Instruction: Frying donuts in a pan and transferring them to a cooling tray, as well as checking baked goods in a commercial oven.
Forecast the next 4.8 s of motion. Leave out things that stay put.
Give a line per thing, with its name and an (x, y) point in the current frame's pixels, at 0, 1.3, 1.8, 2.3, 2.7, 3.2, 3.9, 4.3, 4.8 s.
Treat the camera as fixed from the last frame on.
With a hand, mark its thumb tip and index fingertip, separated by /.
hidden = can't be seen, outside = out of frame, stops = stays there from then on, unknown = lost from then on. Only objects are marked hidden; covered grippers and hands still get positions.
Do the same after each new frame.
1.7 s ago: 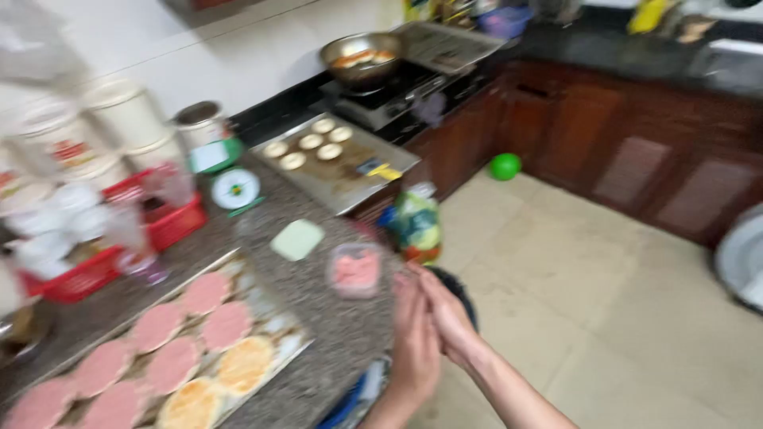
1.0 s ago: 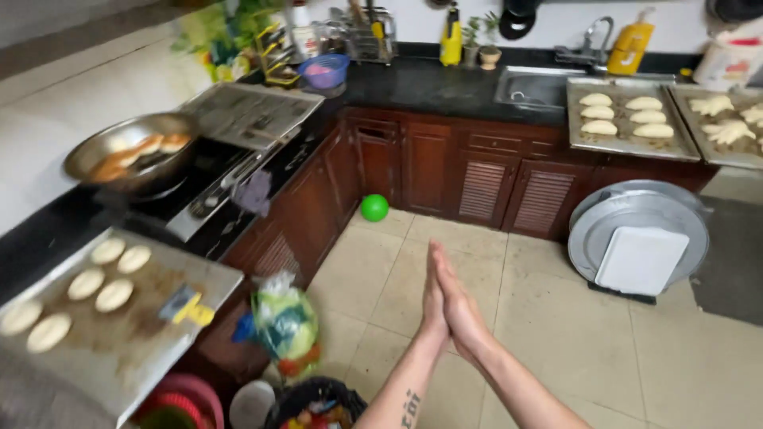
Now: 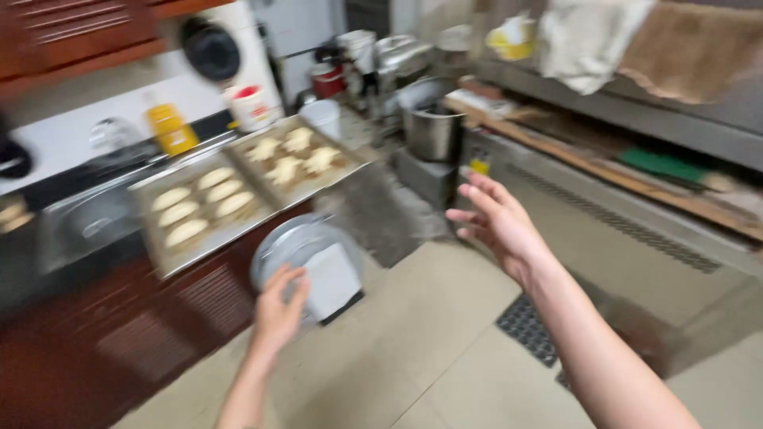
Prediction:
steel oven door: (632, 77) (632, 77) (647, 86) (641, 72) (621, 78) (638, 58) (629, 53) stops
white towel: (587, 42) (583, 23) (594, 55) stops
brown towel: (691, 50) (683, 40) (690, 55) (680, 76) (661, 98) (701, 62) stops
left hand: (306, 286)/(306, 274) (640, 17)/outside (536, 4)/(534, 8) (531, 8)/(535, 10) (522, 28)/(524, 28) outside outside outside outside
right hand: (470, 189)/(472, 178) (707, 30)/outside (711, 40)/(730, 24) (685, 64)/(709, 47) (671, 80)/(690, 61) outside outside outside outside

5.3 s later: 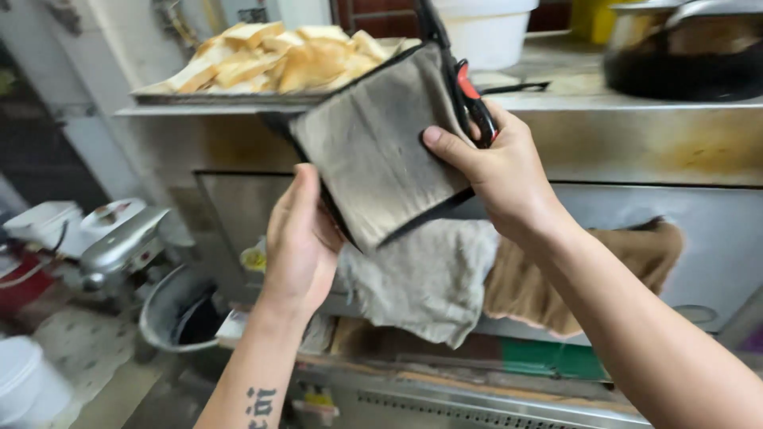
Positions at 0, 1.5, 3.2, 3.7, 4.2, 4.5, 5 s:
steel oven door: (465, 262) (456, 290) (506, 370) stops
red and black pliers: (461, 81) (628, 331) (394, 254) (386, 294) outside outside (510, 323)
grey pot holder with black trim: (381, 145) (293, 293) hidden hidden outside outside outside
baking tray with three sesame buns: (353, 207) (353, 207) (343, 209) (318, 232) (270, 346) (303, 359) (323, 352)
left hand: (306, 173)/(347, 159) (284, 282)/(297, 262) unknown
right hand: (432, 139)/(437, 118) (641, 339)/(605, 382) (388, 242)/(394, 253) (381, 282)/(391, 294) outside outside (496, 307)/(521, 337)

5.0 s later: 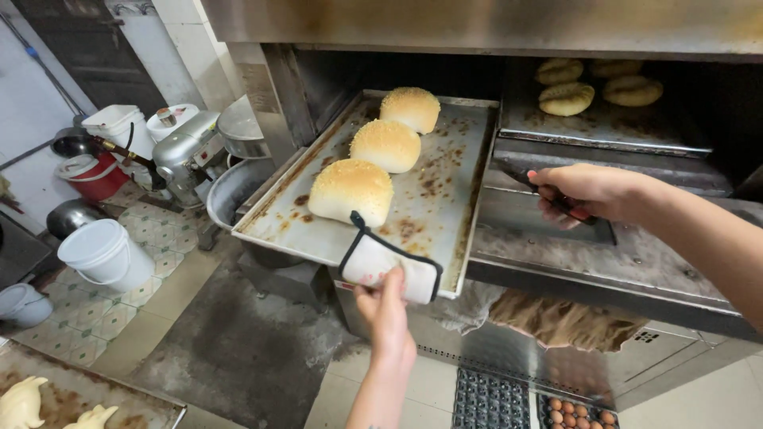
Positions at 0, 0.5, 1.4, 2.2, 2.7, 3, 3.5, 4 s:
red and black pliers: (542, 187) (518, 196) (616, 387) (488, 394) (618, 384) (746, 326) (716, 329) outside
grey pot holder with black trim: (391, 265) (291, 334) (218, 290) (278, 282) (415, 309) (418, 295) (402, 297) (255, 268)
baking tray with three sesame buns: (381, 185) (336, 229) (386, 262) (407, 234) (438, 226) (445, 227) (457, 242) (447, 259)
left hand: (394, 274)/(380, 270) (293, 348)/(287, 333) (207, 301)/(225, 299) (271, 295)/(278, 293) (407, 315)/(423, 313) (419, 307)/(424, 302) (401, 311)/(408, 305) (251, 280)/(254, 274)
right hand: (532, 175)/(551, 199) (502, 186)/(524, 203) (633, 395)/outside (490, 375)/outside (633, 373)/outside (742, 318)/outside (723, 335)/(753, 377) outside

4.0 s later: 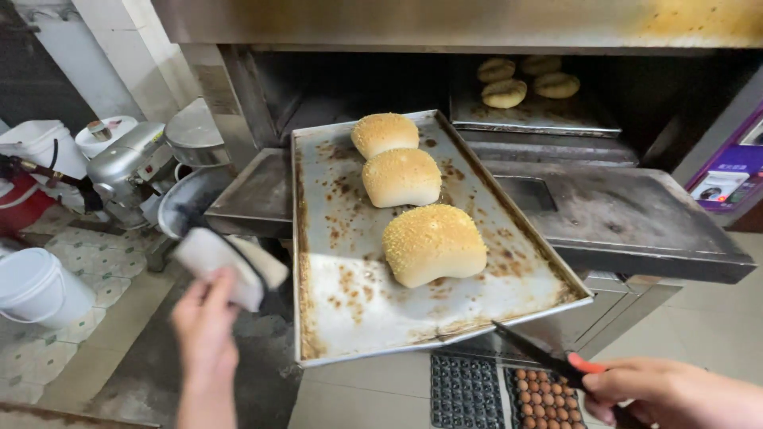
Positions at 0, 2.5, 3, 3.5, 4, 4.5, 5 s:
red and black pliers: (572, 371) (564, 151) (567, 146) (618, 219) (563, 340) (707, 235) (679, 216)
grey pot holder with black trim: (229, 265) hidden hidden (304, 283) (452, 328) (504, 302) (421, 316)
baking tray with three sesame buns: (417, 232) (371, 101) stops
baking tray with four croissants: (531, 102) (531, 102) (528, 109) (550, 141) (529, 199) (512, 211) (488, 225)
right hand: (596, 374)/(599, 411) (559, 139)/(564, 153) (562, 137)/(571, 148) (619, 217)/(629, 244) (555, 320)/(583, 378) (705, 221)/(717, 274) (668, 204)/(679, 229)

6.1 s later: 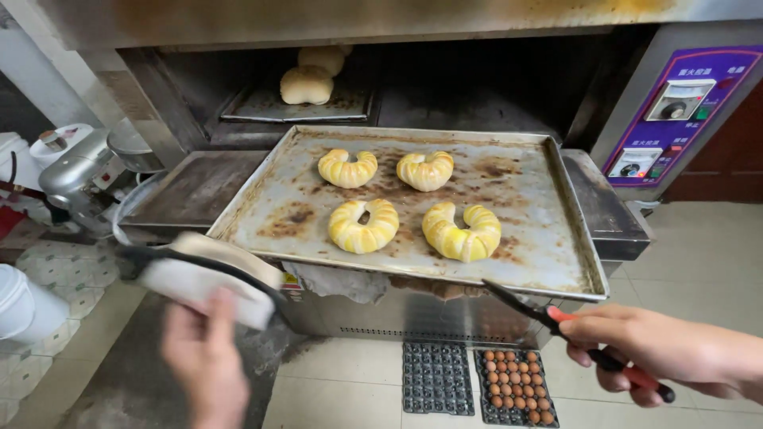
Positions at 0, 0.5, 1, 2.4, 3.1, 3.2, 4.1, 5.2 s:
steel oven door: (197, 191) (197, 191) (197, 191) (197, 191) (197, 191) (197, 191) (197, 191) (323, 98)
red and black pliers: (563, 325) (651, 238) (634, 197) outside (499, 159) (496, 146) (484, 125) (416, 117)
grey pot holder with black trim: (215, 280) (403, 299) (413, 282) (268, 319) (231, 299) (234, 302) (243, 274) (230, 116)
baking tray with four croissants: (411, 205) (410, 206) (417, 204) (476, 252) (448, 110) (445, 101) (447, 86) hidden
left hand: (222, 298)/(218, 303) (406, 307)/(406, 305) (418, 289)/(416, 288) (258, 326)/(270, 312) (227, 312)/(227, 311) (231, 316)/(230, 306) (237, 281)/(237, 294) (225, 123)/(235, 99)
right hand: (573, 324)/(591, 365) (652, 228)/(670, 273) (626, 190)/(657, 214) (650, 425)/outside (499, 150)/(508, 155) (496, 135)/(503, 143) (485, 116)/(487, 123) (430, 108)/(414, 157)

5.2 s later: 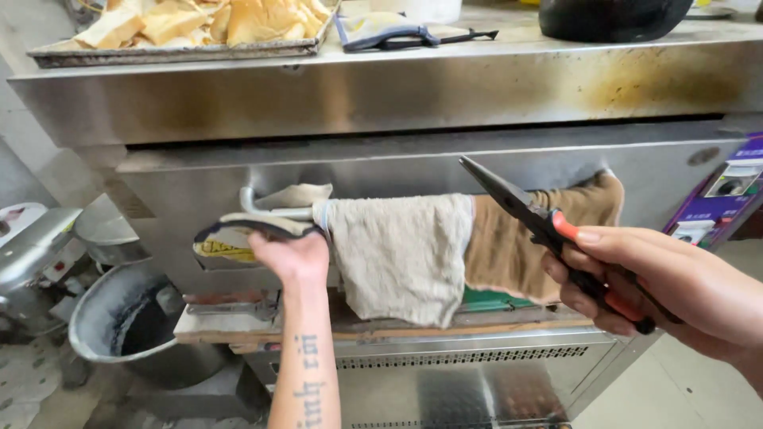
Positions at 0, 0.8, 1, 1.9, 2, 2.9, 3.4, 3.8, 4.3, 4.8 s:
steel oven door: (429, 214) (435, 195) (435, 195) (435, 195) (435, 195) (435, 195) hidden hidden hidden hidden
red and black pliers: (554, 235) (545, 178) (555, 166) outside (396, 1) hidden hidden hidden hidden hidden
grey pot holder with black trim: (268, 220) (231, 225) (258, 88) outside outside hidden hidden hidden hidden hidden
left hand: (259, 227)/(268, 198) (241, 238)/(234, 225) (279, 143)/(267, 94) (330, 33)/outside (284, 80)/(293, 43) outside unknown
right hand: (579, 228)/(555, 283) (561, 173)/(566, 217) (569, 160)/(583, 203) outside/(474, 11) (399, 4)/(426, 7) outside unknown

